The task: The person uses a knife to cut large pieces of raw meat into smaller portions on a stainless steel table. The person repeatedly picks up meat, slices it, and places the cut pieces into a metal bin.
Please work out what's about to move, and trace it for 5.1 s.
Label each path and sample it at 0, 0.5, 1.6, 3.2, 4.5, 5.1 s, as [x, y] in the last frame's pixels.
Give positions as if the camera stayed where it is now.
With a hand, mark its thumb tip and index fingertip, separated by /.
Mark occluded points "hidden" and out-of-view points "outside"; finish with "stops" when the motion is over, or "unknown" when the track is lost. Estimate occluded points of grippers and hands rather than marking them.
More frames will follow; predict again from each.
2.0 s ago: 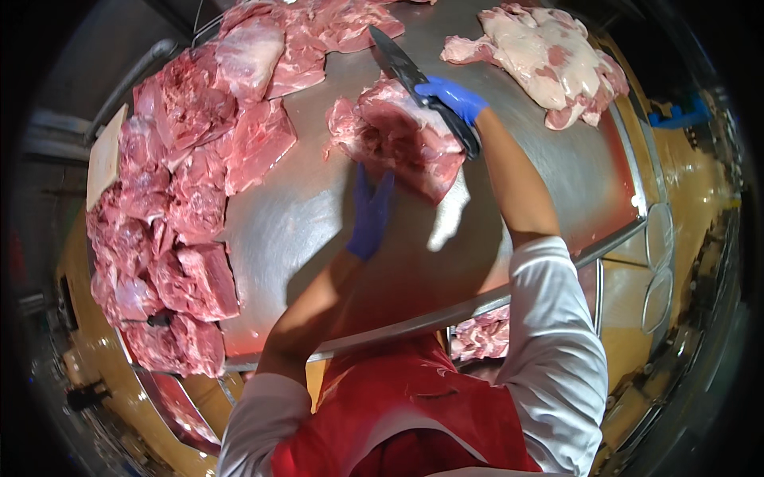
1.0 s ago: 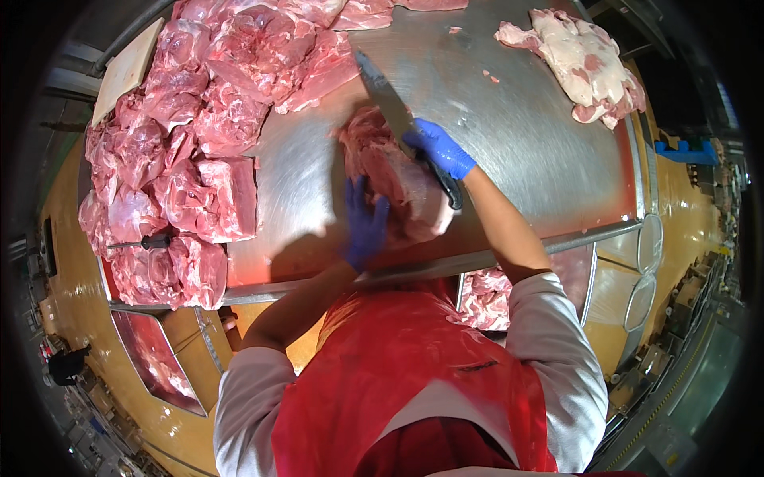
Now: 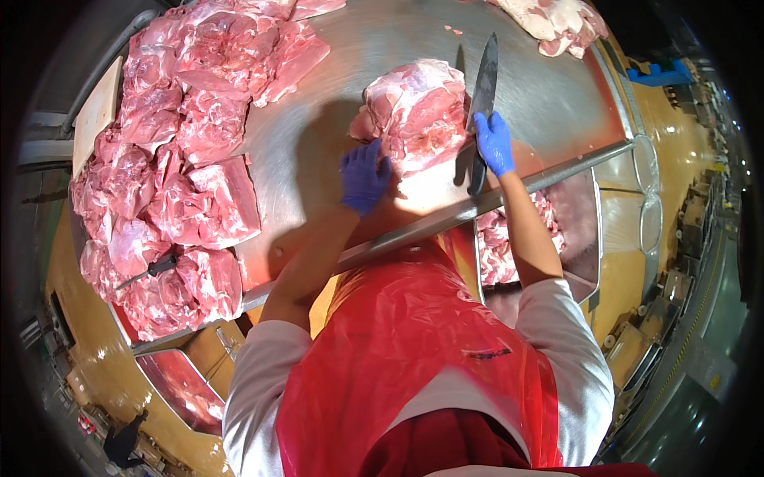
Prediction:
large black-handled butcher knife: [482, 110] [400, 172] [389, 148] [363, 116] [370, 136] [371, 142]
small meat trimming: [362, 126] [342, 155] [392, 165] [357, 130] [299, 95] [299, 95]
left hand: [390, 159]/[378, 141] [351, 161]/[333, 150] [394, 170]/[393, 165] [358, 134]/[350, 135] [359, 136]/[354, 128] [358, 128]/[351, 124]
right hand: [480, 116]/[486, 124] [419, 193]/[415, 155] [404, 178]/[398, 144] [384, 159]/[376, 122] [384, 172]/[381, 134] [374, 164]/[377, 131]

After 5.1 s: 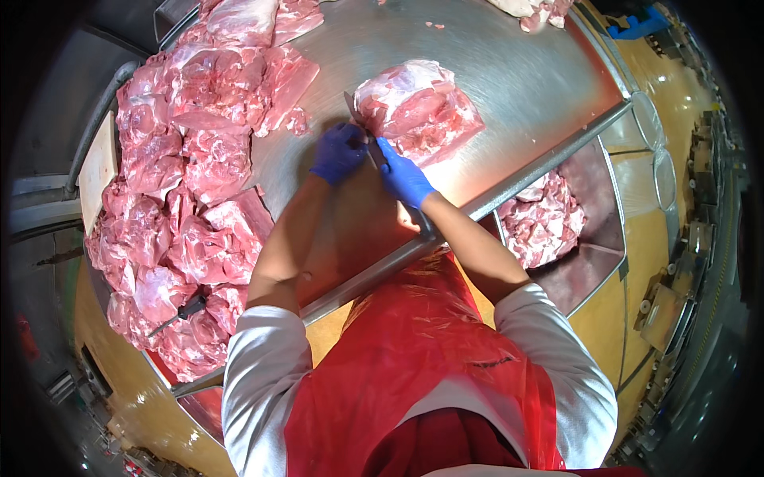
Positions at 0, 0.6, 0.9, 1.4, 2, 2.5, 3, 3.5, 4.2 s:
large black-handled butcher knife: [377, 153] [456, 182] [481, 129] [345, 156] [536, 179] [581, 271] [580, 272] [563, 239] [563, 238]
compact chunk of red meat: [418, 112] [425, 113] [423, 128] [312, 201] [294, 172] [307, 164] stops
large meat slab with white fat on one side: [528, 8] [528, 8] [528, 8] [528, 8] [528, 8] [528, 8] [528, 8] [528, 8] outside
left hand: [362, 141]/[354, 138] [470, 75]/[466, 56] [397, 105]/[392, 103] [293, 222]/[272, 217] [336, 173]/[318, 155] [564, 227]/[568, 222] [515, 218]/[513, 208] [560, 212]/[560, 206] outside
right hand: [385, 173]/[381, 140] [454, 186]/[448, 185] [475, 137]/[470, 135] [345, 157]/[345, 155] [528, 184]/[525, 181] [577, 279]/[575, 280] [576, 277]/[572, 282] [560, 241]/[555, 239] [559, 241]/[555, 242]

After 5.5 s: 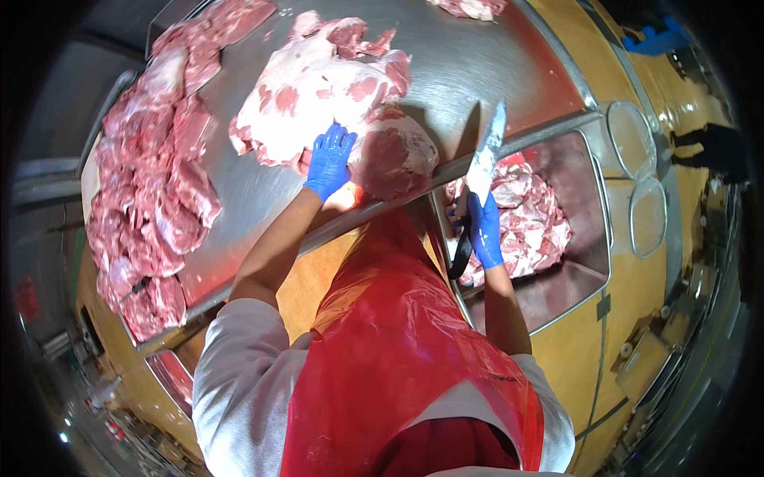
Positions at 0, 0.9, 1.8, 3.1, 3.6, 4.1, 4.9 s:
large black-handled butcher knife: [479, 185] [360, 77] [471, 96] [444, 132] [439, 141] [365, 67] [410, 83]
large meat slab with white fat on one side: [334, 107] [306, 90] [360, 104] [315, 100] [309, 103] [289, 103] [313, 104]
left hand: [343, 162]/[354, 136] [258, 88]/[272, 78] [356, 119]/[357, 102] [288, 147]/[282, 143] [330, 156]/[330, 118] [325, 137]/[320, 111] [277, 132]/[277, 124]
right hand: [474, 196]/[470, 189] [347, 75]/[343, 78] [466, 97]/[464, 101] [432, 128]/[434, 139] [437, 139]/[430, 140] [364, 65]/[359, 65] [406, 81]/[398, 81]

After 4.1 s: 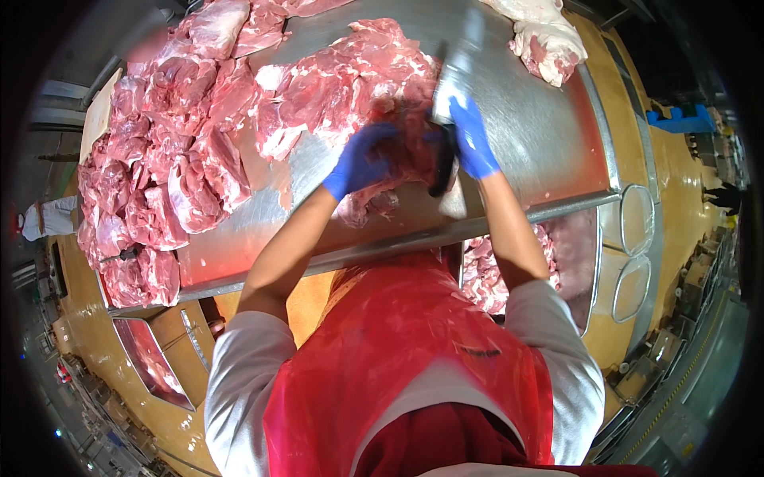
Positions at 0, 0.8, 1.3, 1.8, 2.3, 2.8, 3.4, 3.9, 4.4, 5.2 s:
large black-handled butcher knife: [450, 105] [475, 128] [331, 54] [483, 161] [458, 127] [467, 121] [480, 91] [407, 159] [415, 55] [374, 90]
large meat slab with white fat on one side: [356, 110] [368, 114] [348, 156] [353, 136] [376, 135] [378, 118] [371, 118] [347, 124] [328, 126] [320, 139]
left hand: [389, 160]/[391, 132] [329, 133]/[327, 122] [429, 191]/[424, 185] [272, 116]/[256, 103] [347, 119]/[308, 108] [369, 96]/[346, 61] [342, 62]/[322, 45] [355, 52]/[349, 34] [301, 169]/[277, 153] [305, 141]/[280, 123]
right hand: [452, 104]/[443, 99] [473, 126]/[464, 122] [333, 55]/[339, 50] [482, 163]/[479, 164] [454, 128]/[456, 132] [460, 124]/[467, 123] [471, 98]/[471, 96] [409, 156]/[406, 158] [404, 55]/[399, 59] [364, 90]/[373, 89]

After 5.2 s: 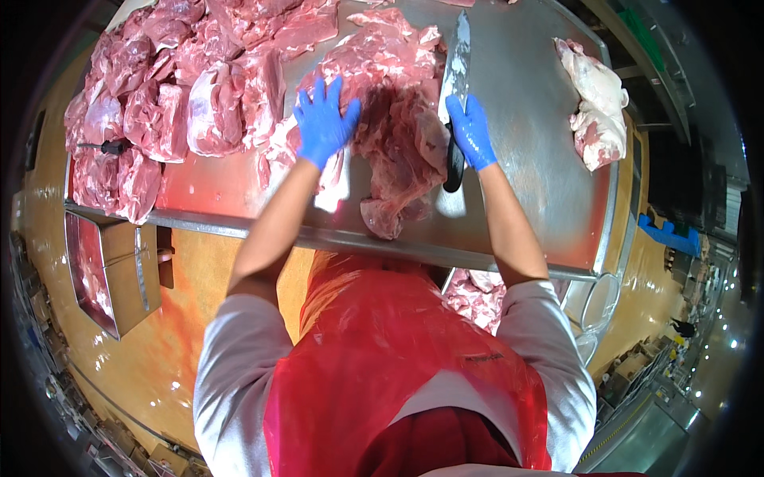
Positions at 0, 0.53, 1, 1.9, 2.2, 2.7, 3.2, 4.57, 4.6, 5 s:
large black-handled butcher knife: [455, 100] [456, 99] [467, 99] [494, 113] [466, 106] [346, 152] [353, 206] [426, 182] [429, 185] [285, 151]
long strip of fatty meat: hidden hidden hidden hidden [339, 148] [317, 167] [306, 158] [344, 170] [320, 182] [290, 194]
left hand: [359, 111]/[342, 81] [292, 161]/[275, 144] [396, 128]/[394, 125] [379, 183]/[380, 154] [346, 156]/[331, 136] [315, 168]/[307, 166] [346, 162]/[337, 158] [349, 169]/[347, 166] [330, 175]/[327, 173] [296, 181]/[293, 189]
right hand: [449, 96]/[451, 97] [454, 98]/[460, 94] [460, 95]/[457, 95] [490, 116]/[493, 114] [455, 127]/[456, 132] [352, 167]/[354, 150] [351, 221]/[352, 183] [430, 200]/[438, 163] [429, 201]/[434, 164] [310, 167]/[289, 138]

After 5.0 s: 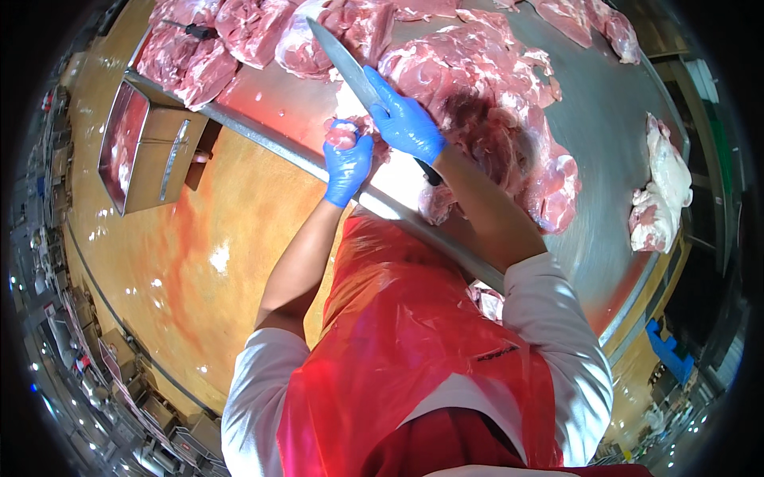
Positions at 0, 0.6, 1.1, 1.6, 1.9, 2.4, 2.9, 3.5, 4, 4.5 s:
large black-handled butcher knife: [370, 95] [426, 191] [441, 163] [392, 119] [394, 127] [423, 175] [382, 141] [404, 56] [424, 131] [530, 419]
long strip of fatty meat: [356, 138] [442, 143] [292, 127] [326, 123] [329, 131] [302, 112] [309, 124] [306, 65] outside [632, 316]
left hand: [367, 130]/[361, 135] [543, 160]/[536, 161] [278, 114]/[271, 111] [377, 147]/[378, 129] [386, 145]/[386, 142] [348, 128]/[355, 101] [374, 118]/[376, 109] [313, 45]/[308, 40] unknown
right hand: [387, 121]/[379, 85] [429, 198]/[428, 170] [440, 190]/[458, 154] [396, 150]/[407, 110] [397, 160]/[403, 120] [415, 206]/[442, 167] [382, 172]/[396, 141] [388, 71]/[403, 59] [410, 156]/[448, 133] [526, 421]/[543, 434]

